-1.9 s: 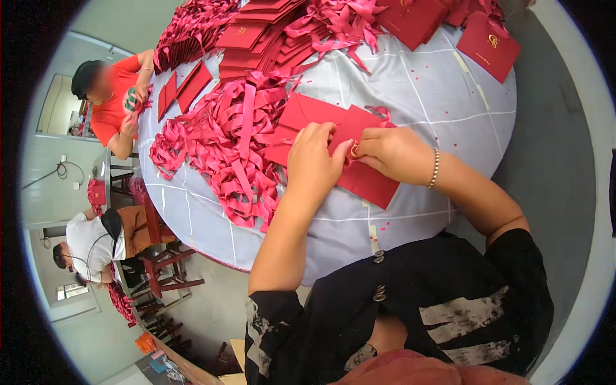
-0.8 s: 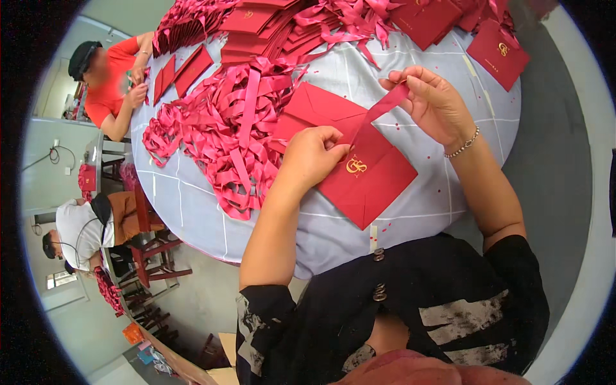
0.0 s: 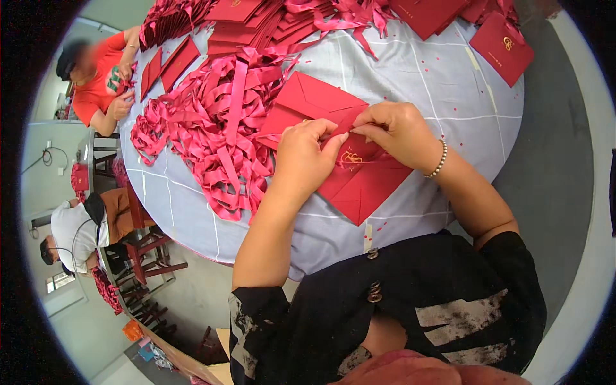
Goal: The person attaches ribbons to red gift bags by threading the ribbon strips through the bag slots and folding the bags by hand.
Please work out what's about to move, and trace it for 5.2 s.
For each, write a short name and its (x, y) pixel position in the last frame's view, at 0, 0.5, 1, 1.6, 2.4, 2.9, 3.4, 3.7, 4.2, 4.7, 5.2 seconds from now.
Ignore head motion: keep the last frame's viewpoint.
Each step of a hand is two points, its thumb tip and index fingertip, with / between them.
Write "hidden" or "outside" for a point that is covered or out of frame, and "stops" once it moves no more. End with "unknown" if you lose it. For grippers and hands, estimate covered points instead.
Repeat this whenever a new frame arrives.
red gift bag with gold logo: (359, 171) (358, 168) (356, 167) (376, 180) (374, 180) (402, 173) (419, 171) (414, 209) (385, 153) (379, 157) (378, 159)
pink satin ribbon strip: (371, 161) (351, 120) (358, 136) (393, 169) (390, 171) (391, 149) (412, 155) (374, 138) (395, 121) (391, 125) (390, 126)
left hand: (341, 139)/(334, 133) (341, 136)/(336, 133) (341, 135)/(335, 131) (355, 162)/(360, 155) (365, 168)/(365, 157) (390, 204)/(393, 188) (404, 196)/(401, 184) (409, 189)/(399, 184) outside unknown
right hand: (362, 130)/(357, 125) (352, 128)/(356, 125) (353, 127)/(358, 124) (375, 128)/(384, 118) (373, 133)/(360, 125) (350, 121)/(346, 120) (348, 163)/(322, 161) (351, 123)/(343, 121) (379, 77)/(370, 84) (385, 82)/(377, 86) (379, 85)/(372, 89)

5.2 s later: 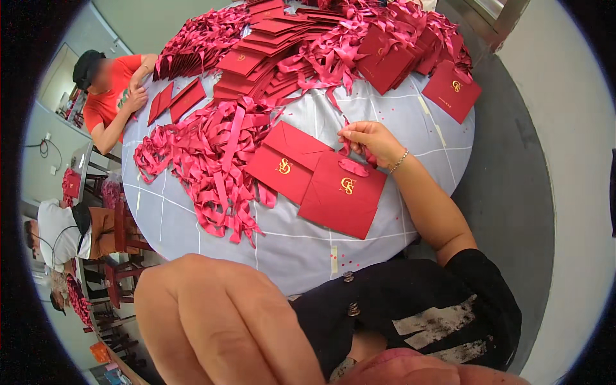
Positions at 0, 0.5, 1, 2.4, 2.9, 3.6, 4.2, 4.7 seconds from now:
red gift bag with gold logo: (344, 194) (345, 194) (349, 188) (335, 134) (337, 153) (322, 187) (325, 196) (331, 195)
pink satin ribbon strip: (353, 167) (354, 167) (356, 165) (385, 125) (332, 171) (308, 141) (312, 143) (318, 142)
pink satin ribbon strip: hidden hidden hidden hidden hidden (345, 94) (333, 120) (343, 123)
left hand: (181, 384)/outside outside (231, 352)/(230, 371) (403, 227)/(384, 161) (325, 179)/(326, 157) (313, 177)/(300, 162) (300, 183)/(292, 163) (235, 165)/(257, 132)
right hand: (344, 133)/(339, 137) (344, 135)/(339, 139) (346, 135)/(340, 138) (403, 99)/(384, 81) (346, 95)/(341, 67) (353, 104)/(351, 100) (324, 173)/(324, 169) (324, 174)/(325, 170)

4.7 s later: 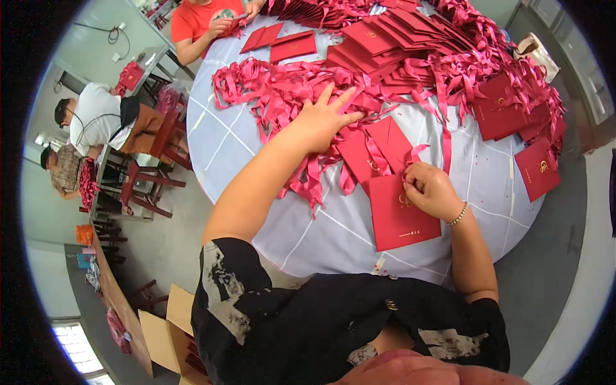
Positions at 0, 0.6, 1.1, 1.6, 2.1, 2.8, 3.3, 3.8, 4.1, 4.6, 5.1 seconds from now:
heap of pink ribbons: (294, 108) (263, 74) (252, 92) (271, 86) (256, 98) (261, 90) (256, 94) stops
left hand: (322, 133)/(359, 113) (243, 59)/(256, 48) (354, 128)/(356, 115) (246, 71)/(247, 63) (299, 173)/(318, 144) (236, 117)/(239, 113) (295, 187)/(293, 145) (293, 284)/(285, 233) (377, 204)/(383, 179) (392, 192)/(397, 167) (393, 187)/(393, 164)
right hand: (407, 187)/(410, 183) (408, 185)/(411, 182) (409, 184)/(413, 181) (408, 183)/(412, 180) (408, 183)/(413, 180) (410, 180)/(415, 178) (410, 180)/(414, 178) (404, 181)/(408, 178) (407, 180)/(411, 178) (420, 168)/(418, 165) (428, 165)/(421, 159)

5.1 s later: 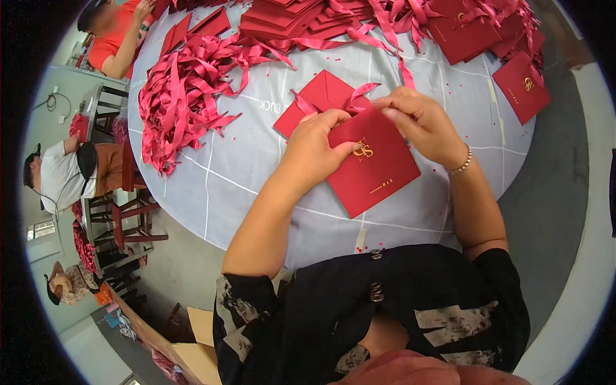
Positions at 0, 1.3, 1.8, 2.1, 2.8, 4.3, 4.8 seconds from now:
red gift bag with gold logo: (371, 162) (374, 157) (373, 159) (372, 162) (380, 162) (389, 192) (375, 179)
pink satin ribbon strip: (358, 97) (369, 90) (368, 89) (368, 88) (372, 87) (343, 123) (367, 107)
pink satin ribbon strip: (407, 75) (416, 95) (415, 95) (415, 95) (419, 100) (418, 100) (361, 148)
left hand: (354, 147)/(347, 121) (344, 136)/(338, 117) (347, 139)/(342, 118) (347, 140)/(346, 122) (347, 144)/(350, 121) (373, 173)/(374, 170) (345, 153)/(345, 135)
right hand: (388, 112)/(377, 107) (365, 138)/(349, 127) (360, 132)/(358, 128) (359, 133)/(357, 128) (361, 139)/(359, 131) (376, 151)/(386, 142) (375, 140)/(377, 124)

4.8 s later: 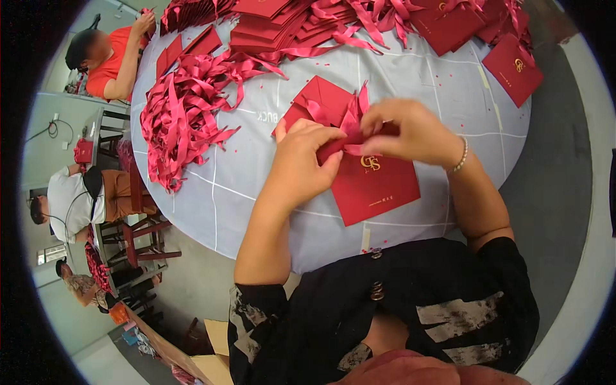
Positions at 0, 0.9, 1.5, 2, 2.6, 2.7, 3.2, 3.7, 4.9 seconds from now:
red gift bag with gold logo: (373, 178) (361, 175) (363, 178) (364, 180) (363, 180) (363, 180) (360, 178) (360, 181) (368, 185)
pink satin ribbon strip: (358, 108) (353, 105) (353, 107) (349, 106) (350, 107) (349, 107) (341, 106) (342, 107) (354, 115)
pink satin ribbon strip: (356, 149) (400, 116) (380, 140) (378, 166) (377, 145) (386, 144) (374, 162) (366, 165) (388, 163)
left hand: (341, 156)/(340, 138) (335, 148)/(317, 150) (345, 151)/(340, 119) (359, 161)/(347, 131) (352, 157)/(346, 131) (353, 157)/(346, 132) (353, 148)/(340, 135) (353, 149)/(351, 145) (357, 159)/(356, 153)
right hand: (369, 140)/(369, 124) (444, 104)/(443, 96) (407, 96)/(401, 95) (379, 136)/(368, 125) (406, 90)/(391, 78) (394, 102)/(381, 94) (371, 137)/(371, 132) (374, 145)/(374, 136) (371, 134)/(376, 126)

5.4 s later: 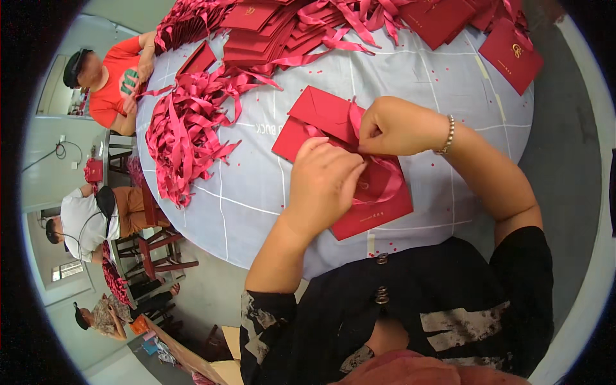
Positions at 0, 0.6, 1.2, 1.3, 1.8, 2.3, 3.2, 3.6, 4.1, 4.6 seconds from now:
red gift bag with gold logo: (370, 194) (377, 183) (417, 195) (417, 195) (426, 203) (424, 195) (505, 53) stops
red gift bag with gold logo: (316, 120) (316, 120) (316, 120) (316, 120) (316, 120) (316, 120) (328, 135) (336, 136) (339, 135) (335, 159)
pink satin ribbon strip: (355, 119) (350, 112) (396, 126) (400, 125) (420, 135) (421, 130) hidden hidden hidden hidden
pink satin ribbon strip: (390, 183) (356, 149) (403, 166) (406, 165) (418, 176) (418, 155) hidden hidden hidden hidden
left hand: (360, 168)/(360, 165) (346, 146)/(347, 148) (360, 160)/(358, 161) (357, 154)/(348, 160) (362, 159)/(369, 127) (345, 147)/(349, 138) (325, 139)/(298, 104) (326, 135)/(301, 103) (334, 135)/(306, 103) (344, 135)/(323, 100)
right hand: (370, 148)/(378, 147) (372, 129)/(403, 133) (431, 146)/(416, 150) (436, 147)/(422, 150) (452, 156)/(439, 157) (457, 148)/(449, 153) (515, 71)/(521, 65) (379, 118)/(372, 93) (357, 136)/(359, 81) (347, 156)/(331, 100)

